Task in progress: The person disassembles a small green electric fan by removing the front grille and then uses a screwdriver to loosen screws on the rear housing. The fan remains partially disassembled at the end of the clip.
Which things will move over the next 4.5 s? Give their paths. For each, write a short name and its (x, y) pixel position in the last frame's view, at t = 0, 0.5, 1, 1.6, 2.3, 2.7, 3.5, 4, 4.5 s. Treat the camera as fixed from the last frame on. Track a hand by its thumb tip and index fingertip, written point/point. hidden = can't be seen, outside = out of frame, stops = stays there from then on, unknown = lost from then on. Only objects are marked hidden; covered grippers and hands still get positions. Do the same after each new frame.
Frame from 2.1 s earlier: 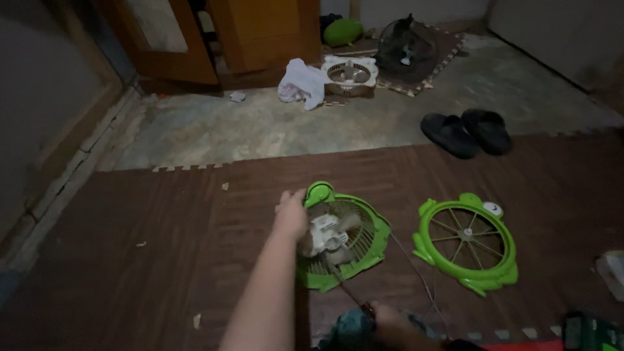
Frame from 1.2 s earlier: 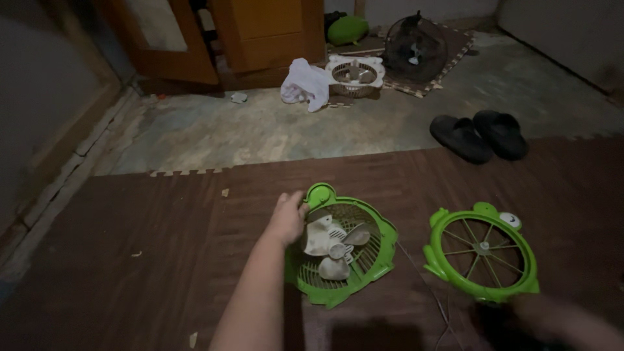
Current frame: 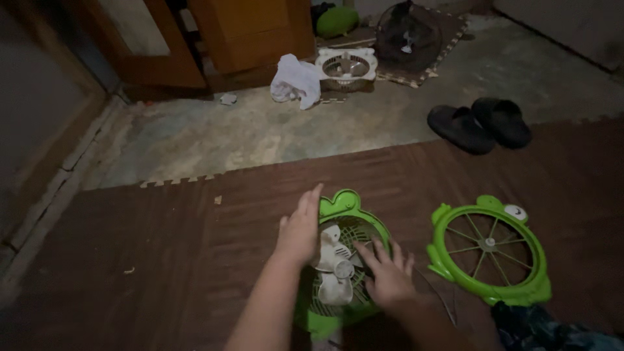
green fan body with rear cage and blades: (345, 267) (336, 275) (309, 278) (331, 269) (328, 280) (329, 280) (329, 281) (330, 282) (332, 238)
green frog-shaped front grille: (489, 250) (489, 250) (490, 246) (520, 221) (342, 279) (344, 276) (338, 279) (338, 282) (337, 263)
left hand: (314, 250)/(319, 188) (304, 230)/(282, 205) (248, 253)/(241, 240) (285, 218)/(282, 208) (307, 216)/(302, 207) (316, 230)/(309, 210) (320, 246)/(309, 214) (316, 255)/(304, 212) (289, 273)/(292, 241)
right hand: (370, 282)/(359, 244) (474, 272)/(483, 268) (508, 266)/(558, 277) (565, 252)/(577, 255) (383, 273)/(390, 244) (381, 268)/(386, 239) (376, 261)/(383, 237) (371, 268)/(372, 236) (376, 280)/(382, 255)

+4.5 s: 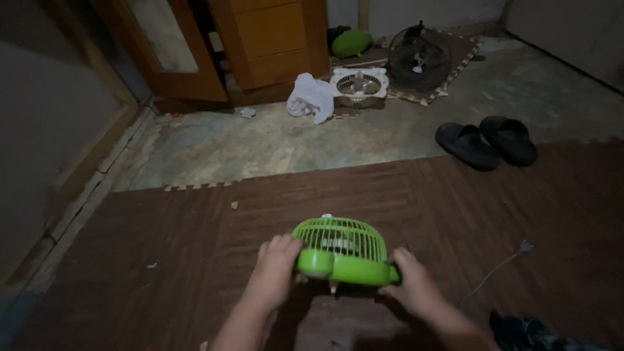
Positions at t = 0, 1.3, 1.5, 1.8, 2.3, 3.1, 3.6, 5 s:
green fan body with rear cage and blades: (339, 246) (330, 272) (331, 272) (333, 268) (333, 281) (326, 291) (330, 292) (332, 290)
left hand: (297, 277)/(301, 247) (287, 259)/(280, 248) (289, 264)/(276, 250) (290, 266)/(279, 241) (289, 271)/(273, 244) (276, 293)/(257, 274) (280, 297)/(261, 279) (283, 294)/(264, 278)
right hand: (382, 290)/(388, 266) (424, 290)/(421, 283) (424, 293)/(418, 286) (421, 293)/(416, 288) (410, 317)/(409, 311) (384, 339)/(387, 331) (390, 329)/(389, 319) (388, 338)/(385, 327)

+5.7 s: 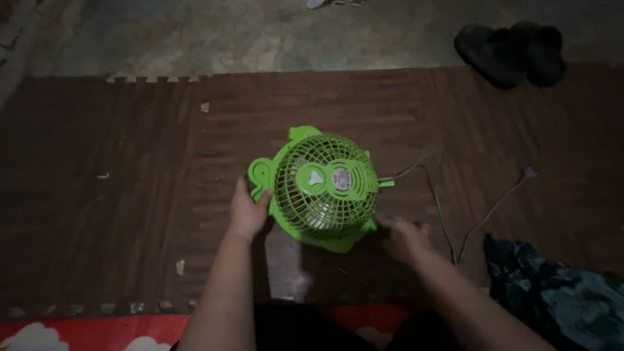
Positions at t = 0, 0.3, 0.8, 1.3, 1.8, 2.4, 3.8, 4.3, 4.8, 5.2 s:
red-handled screwdriver: (371, 283) (381, 289) (427, 256) (408, 232) (401, 235) (392, 234) (375, 226) (384, 226) (331, 235) (379, 229)
left hand: (271, 191)/(245, 170) (269, 189)/(247, 173) (275, 184)/(251, 163) (277, 181)/(251, 158) stops
right hand: (392, 245)/(392, 239) (409, 297)/(408, 286) (475, 261)/(473, 254) (464, 238)/(470, 231) (460, 240)/(466, 234) (455, 236)/(463, 232) (442, 224)/(446, 210) (433, 215)/(445, 201) (415, 216)/(413, 194) (441, 215)/(444, 203)

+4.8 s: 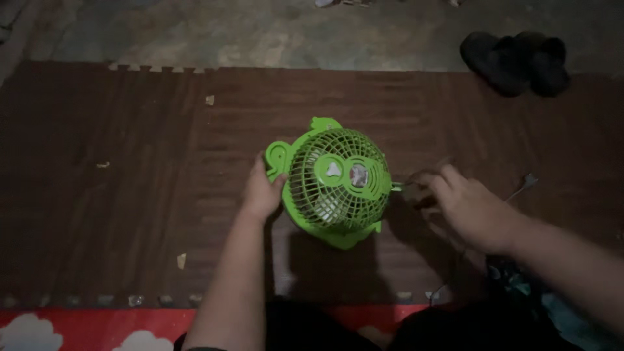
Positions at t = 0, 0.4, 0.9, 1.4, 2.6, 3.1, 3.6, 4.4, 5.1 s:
red-handled screwdriver: (421, 203) (429, 211) (427, 220) (426, 217) (421, 221) (421, 221) (418, 222) (418, 222) (423, 223)
right hand: (422, 216)/(420, 195) (446, 216)/(448, 205) (461, 231)/(441, 216) (442, 223)/(441, 205) (442, 238)/(430, 222) (441, 236)/(427, 219) (443, 236)/(424, 220) (442, 239)/(428, 221) (428, 228)/(438, 226)

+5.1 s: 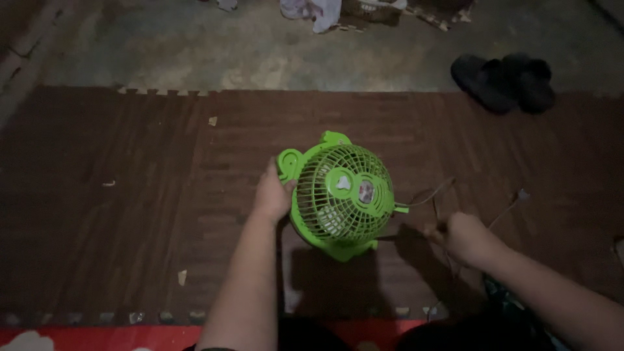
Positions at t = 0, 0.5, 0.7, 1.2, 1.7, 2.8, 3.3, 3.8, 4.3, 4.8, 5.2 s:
red-handled screwdriver: (423, 234) (422, 228) (424, 233) (423, 235) (422, 237) (418, 235) (418, 239) (421, 237) (407, 237) (411, 233) (403, 213)
left hand: (293, 182)/(270, 156) (292, 182)/(268, 158) (297, 177)/(269, 151) (329, 196)/(267, 158) (330, 197)/(267, 156) (329, 195)/(268, 157) (331, 198)/(269, 156) (331, 196)/(269, 156) (330, 197)/(267, 156) (331, 199)/(268, 157) (325, 197)/(264, 158)
right hand: (428, 238)/(438, 236) (441, 241)/(432, 227) (436, 236)/(444, 235) (449, 251)/(431, 228) (444, 253)/(430, 231) (446, 247)/(428, 233) (444, 253)/(427, 233) (433, 250)/(432, 229) (427, 250)/(417, 238) (425, 237)/(427, 239) (419, 226)/(419, 226)

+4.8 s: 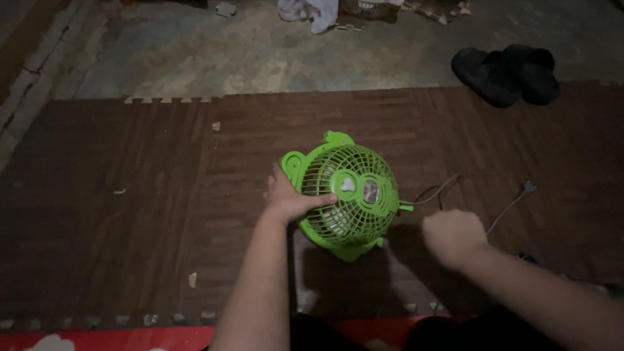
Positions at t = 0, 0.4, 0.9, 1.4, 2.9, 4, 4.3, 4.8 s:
green fan body with rear cage and blades: (346, 198) (343, 198) (345, 197) (345, 197) (338, 196) (339, 193) (345, 194) (340, 214)
red-handled screwdriver: (417, 233) (409, 213) (414, 224) (413, 218) hidden hidden hidden hidden
left hand: (336, 202)/(272, 161) (330, 200)/(268, 162) (334, 201)/(271, 161) (336, 200)/(271, 160) (318, 195)/(277, 178) (281, 200)/(277, 185) (283, 203)/(273, 180) (290, 198)/(280, 179)
right hand: (432, 237)/(434, 239) (426, 226)/(425, 226) (431, 232)/(432, 236) (426, 230)/(430, 224) (418, 195)/(414, 187) (418, 223)/(415, 216) (404, 163)/(404, 157) (388, 162)/(391, 154)

